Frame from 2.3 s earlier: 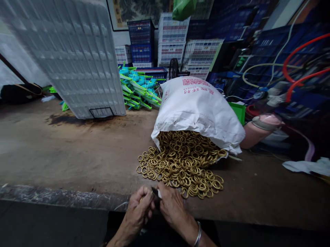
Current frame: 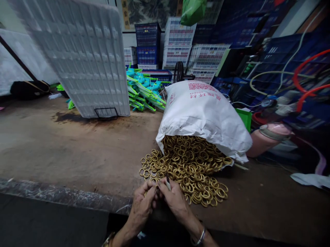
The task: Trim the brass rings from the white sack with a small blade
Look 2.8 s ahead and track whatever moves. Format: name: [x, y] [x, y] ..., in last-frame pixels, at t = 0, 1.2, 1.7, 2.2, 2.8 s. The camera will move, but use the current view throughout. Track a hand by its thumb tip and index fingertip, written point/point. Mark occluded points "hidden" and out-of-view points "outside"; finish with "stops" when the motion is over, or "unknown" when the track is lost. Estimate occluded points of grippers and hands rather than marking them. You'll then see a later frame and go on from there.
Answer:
small blade with white handle: [168, 184] [159, 195] [155, 185] [161, 183] [163, 187]
handful of brass rings: [145, 194] [140, 199] [133, 209] [133, 204] [142, 197]
brass ring: [157, 186] [152, 191] [140, 192] hidden hidden
left hand: [158, 186]/[158, 193] [151, 191]/[149, 201] [138, 188]/[140, 197] [138, 187]/[141, 187] [154, 188]/[153, 196]
right hand: [158, 181]/[160, 190] [161, 199]/[153, 199] [159, 188]/[154, 178] [159, 183]/[154, 180] [154, 184]/[157, 189]

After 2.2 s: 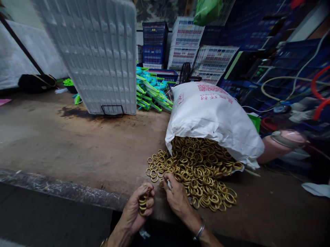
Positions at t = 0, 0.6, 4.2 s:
handful of brass rings: [143, 204] [151, 197] hidden
left hand: [148, 187]/[150, 187] [164, 189]/[162, 197] [168, 186]/[168, 192]
right hand: [167, 184]/[162, 181] [164, 185]/[165, 190] unknown

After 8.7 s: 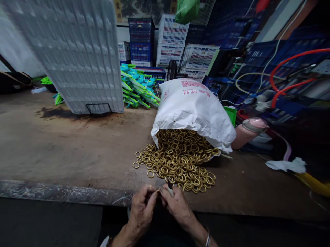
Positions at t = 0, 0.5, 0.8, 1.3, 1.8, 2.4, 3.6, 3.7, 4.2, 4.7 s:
small blade with white handle: [170, 190] [167, 189] [163, 197] [159, 196] [153, 177] [154, 177] [160, 179] [158, 185] [151, 189] [138, 171]
brass ring: [157, 192] [157, 194] [155, 192] [153, 191] [142, 198] [135, 200] hidden hidden hidden hidden
brass ring: hidden hidden hidden hidden hidden hidden [149, 184] [148, 184] [145, 183] [133, 190]
left hand: [158, 193]/[158, 197] [158, 192]/[157, 202] [155, 189]/[154, 199] [152, 191]/[151, 200] [144, 193]/[145, 199] [141, 180]/[143, 184] [146, 183]/[147, 190] [145, 182]/[145, 190] [144, 182]/[143, 189] [132, 185]/[139, 194]
right hand: [160, 187]/[164, 201] [157, 187]/[159, 198] [162, 196]/[158, 199] [165, 202]/[157, 196] [158, 181]/[154, 176] [157, 181]/[152, 176] [152, 179]/[151, 186] [153, 182]/[151, 189] [157, 195]/[148, 191] [145, 176]/[138, 169]

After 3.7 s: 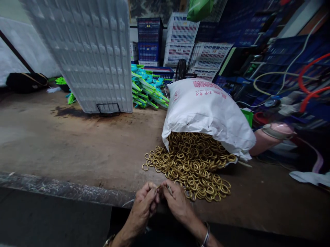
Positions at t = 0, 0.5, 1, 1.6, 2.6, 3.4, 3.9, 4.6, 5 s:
small blade with white handle: [169, 190] [161, 193] [148, 174] [148, 176] [173, 185] [165, 194] [163, 192] [154, 164] [154, 162]
brass ring: [159, 188] [156, 187] [145, 195] hidden hidden hidden hidden hidden hidden
handful of brass rings: hidden hidden hidden [134, 206] hidden hidden hidden [143, 206] [141, 203]
brass ring: hidden hidden hidden hidden [162, 190] [158, 189] [157, 187] [148, 190] hidden
left hand: [156, 187]/[156, 195] [156, 187]/[154, 194] [143, 189]/[150, 199] [138, 185]/[139, 193] [165, 190]/[164, 198] [157, 186]/[156, 194] [157, 188]/[156, 196] [148, 185]/[150, 192] [146, 186]/[147, 189]
right hand: [163, 187]/[162, 194] [168, 200]/[158, 195] [156, 179]/[148, 172] [152, 180]/[151, 171] [164, 184]/[165, 192] [167, 197]/[160, 197] [169, 198]/[160, 196] [159, 167]/[155, 160] [157, 163]/[156, 163]

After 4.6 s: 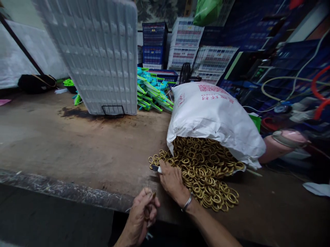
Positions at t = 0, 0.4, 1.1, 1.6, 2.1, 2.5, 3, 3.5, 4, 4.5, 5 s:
small blade with white handle: [158, 169] [158, 167] [170, 180] [175, 184] [175, 186] [167, 196] [167, 196] [157, 174] [159, 170] [174, 185] [175, 189]
handful of brass rings: [147, 213] [145, 210] [151, 202] [155, 196] [154, 199] [153, 200] [152, 203] [147, 211] [144, 204] [151, 195] hidden
brass ring: hidden hidden [161, 181] [166, 187] [165, 190] [162, 189] [162, 191] [152, 195] hidden hidden hidden
left hand: [153, 191]/[154, 198] [151, 192]/[152, 195] [160, 185]/[159, 181] [167, 188]/[165, 195] [163, 189]/[163, 198] [164, 190]/[161, 198] [163, 193]/[160, 202] [150, 189]/[152, 196] [148, 187]/[149, 192] [162, 186]/[162, 191] [164, 190]/[163, 199]
right hand: [163, 172]/[159, 164] [161, 168]/[160, 167] [167, 181]/[164, 181] [168, 182]/[169, 190] [168, 183]/[167, 191] [172, 198]/[165, 197] [172, 201]/[165, 198] [164, 180]/[159, 173] [163, 173]/[159, 171] [166, 182]/[167, 187] [167, 187]/[169, 192]

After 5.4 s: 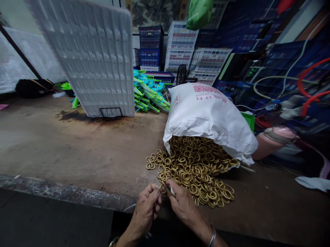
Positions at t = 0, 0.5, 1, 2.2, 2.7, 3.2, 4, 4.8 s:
small blade with white handle: [172, 191] [166, 196] [167, 187] [176, 188] [175, 189] [169, 196] [152, 182] [154, 187]
handful of brass rings: hidden hidden [150, 215] [152, 196] hidden hidden [140, 209] [136, 198]
brass ring: [161, 189] [160, 190] [156, 197] hidden hidden hidden hidden hidden
brass ring: hidden hidden hidden [164, 193] [165, 192] [163, 191] [147, 192] hidden
left hand: [160, 187]/[159, 194] [160, 189]/[159, 198] [154, 195]/[156, 207] [164, 188]/[163, 195] [164, 191]/[162, 201] [162, 190]/[160, 198] [145, 189]/[149, 198] [139, 186]/[141, 186]
right hand: [168, 189]/[165, 191] [171, 200]/[163, 197] [174, 193]/[164, 185] [165, 186]/[167, 196] [166, 186]/[166, 193] [174, 203]/[164, 195] [157, 188]/[151, 175] [165, 190]/[156, 183]

